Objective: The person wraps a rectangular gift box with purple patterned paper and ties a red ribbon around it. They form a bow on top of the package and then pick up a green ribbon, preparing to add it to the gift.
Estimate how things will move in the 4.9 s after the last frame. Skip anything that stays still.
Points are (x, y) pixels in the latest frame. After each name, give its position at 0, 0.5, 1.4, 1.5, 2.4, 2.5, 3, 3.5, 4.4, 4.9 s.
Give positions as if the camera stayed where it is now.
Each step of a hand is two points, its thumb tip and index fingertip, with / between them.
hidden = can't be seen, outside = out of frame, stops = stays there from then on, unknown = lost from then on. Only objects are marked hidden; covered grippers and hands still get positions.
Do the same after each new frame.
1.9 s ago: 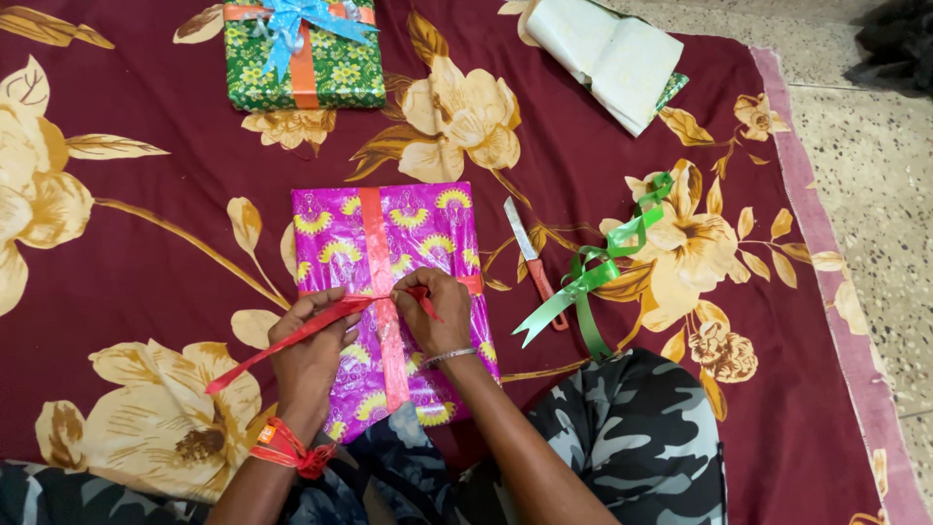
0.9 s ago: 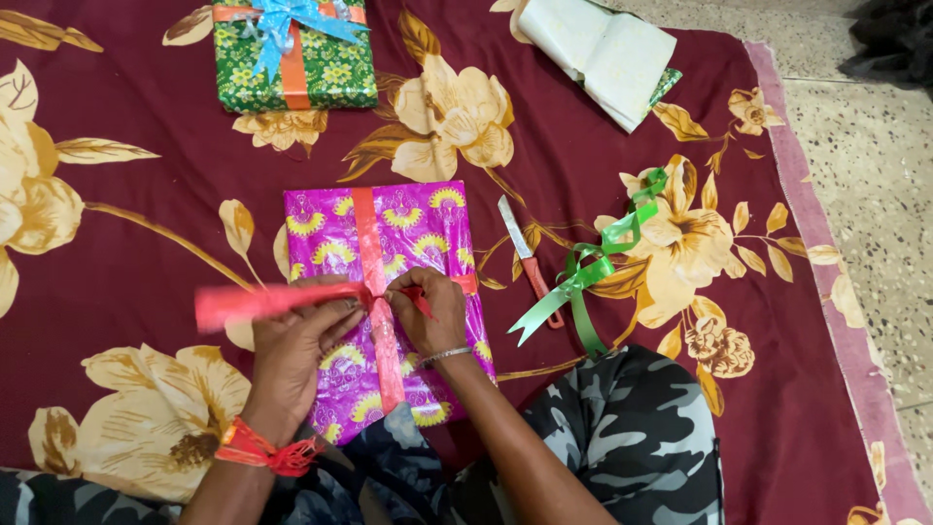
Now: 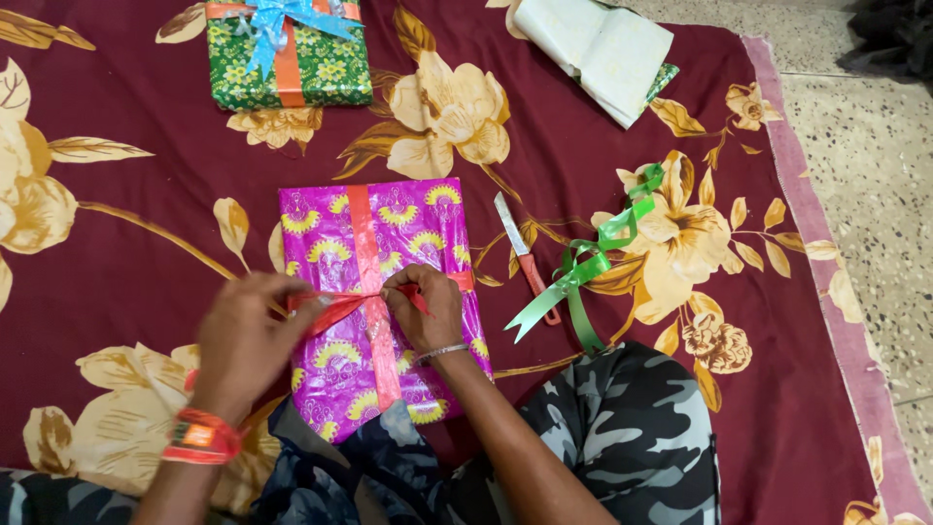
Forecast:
red ribbon: (362, 299) (364, 301) (367, 304) (367, 304) (379, 296) (384, 296) (383, 291) (390, 284) (396, 296) (385, 288)
left hand: (320, 306)/(301, 292) (341, 307)/(336, 308) (336, 334)/(328, 331) (336, 336)/(326, 336) (381, 303)/(384, 292) (381, 294)/(382, 283) (377, 277)/(382, 277) stops
right hand: (388, 291)/(391, 289) (387, 293)/(392, 291) (388, 294)/(391, 292) (387, 294)/(392, 292) (390, 297)/(393, 293) (390, 296)/(395, 293) (395, 294)/(396, 284) (412, 285)/(414, 274) (410, 306)/(407, 300) (403, 288)/(393, 288)

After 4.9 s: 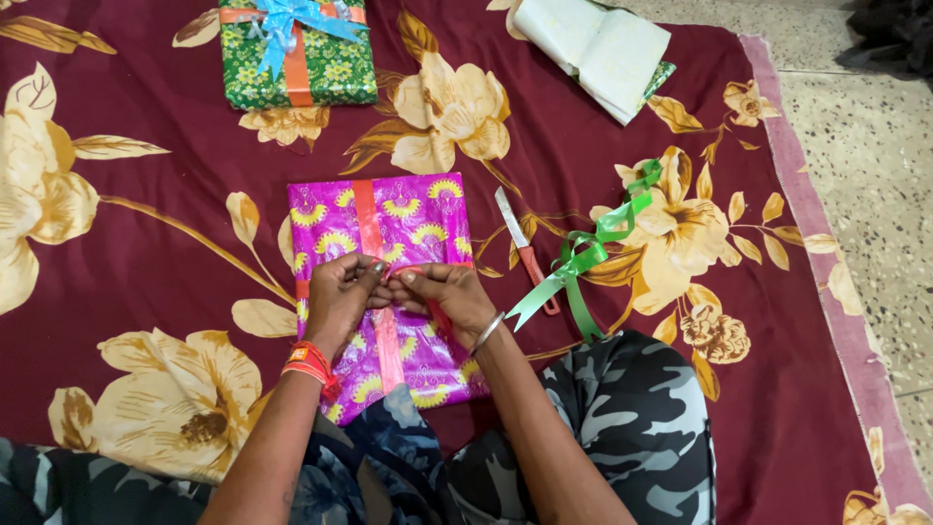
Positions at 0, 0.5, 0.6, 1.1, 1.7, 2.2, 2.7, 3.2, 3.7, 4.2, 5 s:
left hand: (381, 267)/(387, 268) (375, 266)/(384, 268) (373, 265)/(384, 267) (374, 266)/(381, 268) (367, 280)/(380, 263) (375, 288)/(385, 264) (382, 285)/(393, 269) (383, 290)/(392, 277) (383, 284)/(392, 278) (379, 278)/(387, 278) (375, 273)/(377, 277)
right hand: (408, 277)/(399, 277) (401, 269)/(387, 270) (400, 269)/(386, 272) (394, 281)/(389, 285) (409, 283)/(394, 272) (406, 291)/(387, 280) (394, 283)/(406, 265) (392, 286)/(393, 259) (394, 284)/(392, 273) (398, 273)/(393, 270) (413, 254)/(406, 262)

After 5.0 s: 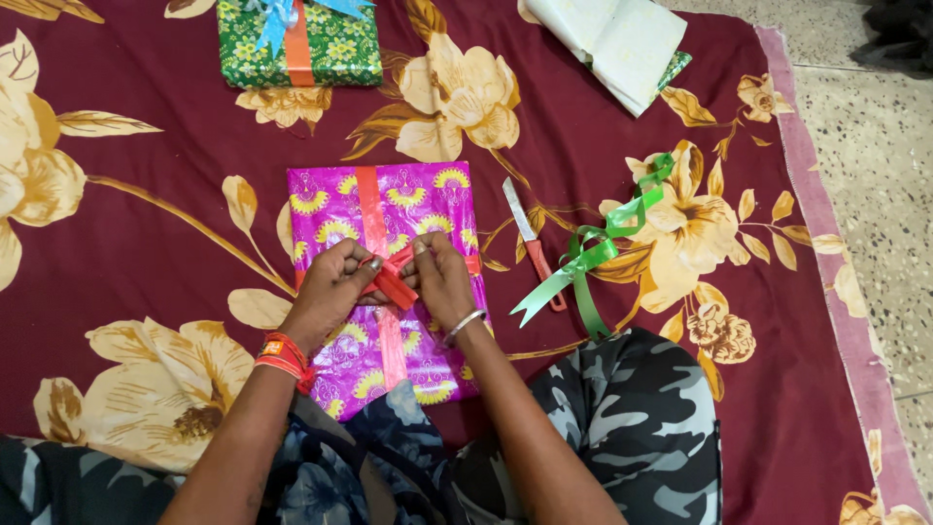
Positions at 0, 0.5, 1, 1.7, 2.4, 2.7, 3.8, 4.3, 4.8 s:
left hand: (377, 262)/(378, 265) (378, 263)/(379, 265) (377, 260)/(377, 263) (378, 264)/(378, 265) (379, 265)/(378, 265) (381, 267)/(379, 265) (370, 267)/(373, 255) (386, 287)/(381, 260) (375, 266)/(372, 262)
right hand: (416, 243)/(409, 251) (407, 255)/(405, 256) (405, 258)/(417, 245) (406, 261)/(404, 261) (405, 257)/(412, 246) (402, 286)/(403, 243) (407, 276)/(393, 264) (405, 278)/(394, 269) (397, 272)/(395, 260)

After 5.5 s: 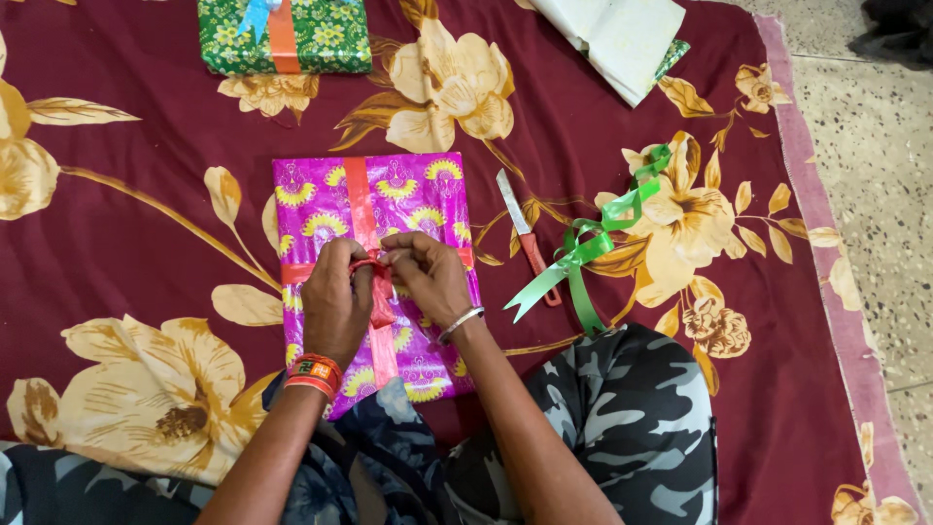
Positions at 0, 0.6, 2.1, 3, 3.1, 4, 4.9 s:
left hand: (365, 260)/(360, 254) (373, 272)/(357, 262) (337, 285)/(338, 281) (376, 307)/(346, 292) (374, 307)/(345, 296) (358, 279)/(367, 273) (367, 304)/(367, 283)
right hand: (396, 257)/(386, 244) (390, 260)/(383, 249) (420, 243)/(430, 234) (387, 275)/(393, 256) (389, 268)/(393, 259) (393, 262)/(391, 263) (402, 270)/(404, 242)

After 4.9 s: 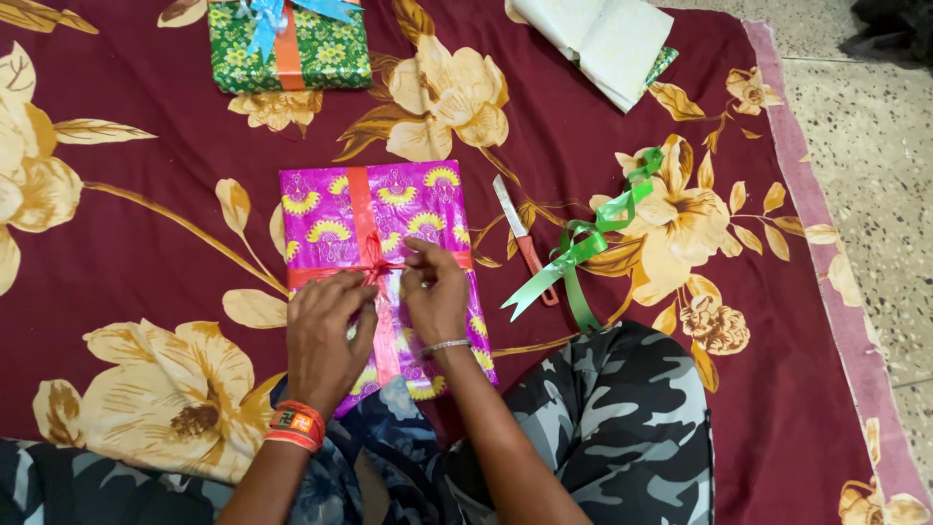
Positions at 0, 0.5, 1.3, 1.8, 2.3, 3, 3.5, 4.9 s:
left hand: (372, 306)/(372, 286) (378, 301)/(374, 270) (370, 282)/(364, 267) (370, 278)/(368, 263) (367, 276)/(365, 263) (366, 269)/(366, 263) (362, 272)/(365, 266) (354, 267)/(363, 268)
right hand: (406, 273)/(407, 247) (392, 257)/(397, 257) (388, 267)/(391, 244) (384, 270)/(387, 256) (382, 270)/(389, 268) (383, 277)/(385, 272) stops

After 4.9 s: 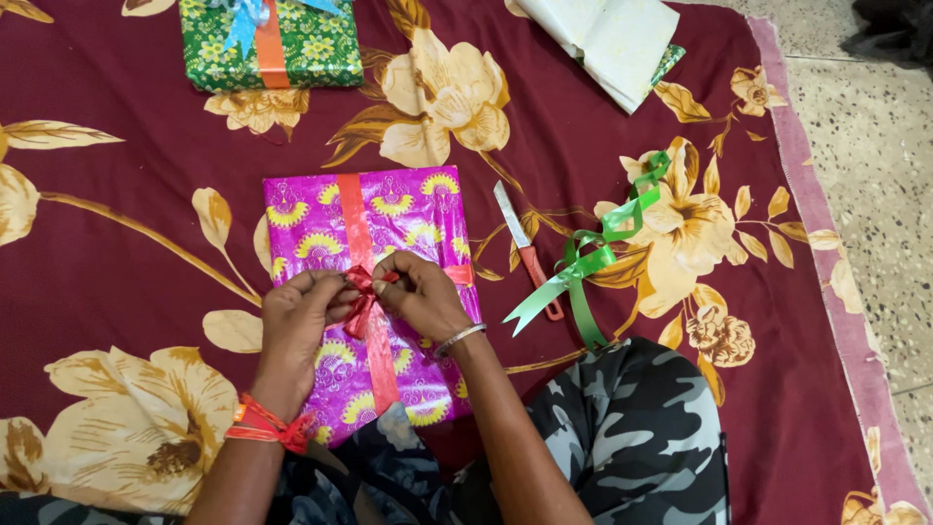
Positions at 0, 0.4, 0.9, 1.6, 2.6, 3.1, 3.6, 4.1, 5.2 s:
left hand: (340, 277)/(350, 278) (339, 276)/(351, 279) (354, 283)/(363, 289) (350, 288)/(355, 295) (345, 296)/(340, 294) (339, 290)/(329, 261) (341, 285)/(341, 278) (353, 372)/(345, 316) (250, 340)/(261, 325)
right hand: (376, 287)/(376, 284) (377, 284)/(374, 278) (379, 280)/(377, 280) (375, 315)/(378, 302) (393, 293)/(391, 292) (386, 285)/(392, 248) (388, 279)/(390, 258) (397, 344)/(372, 310) (434, 357)/(478, 300)

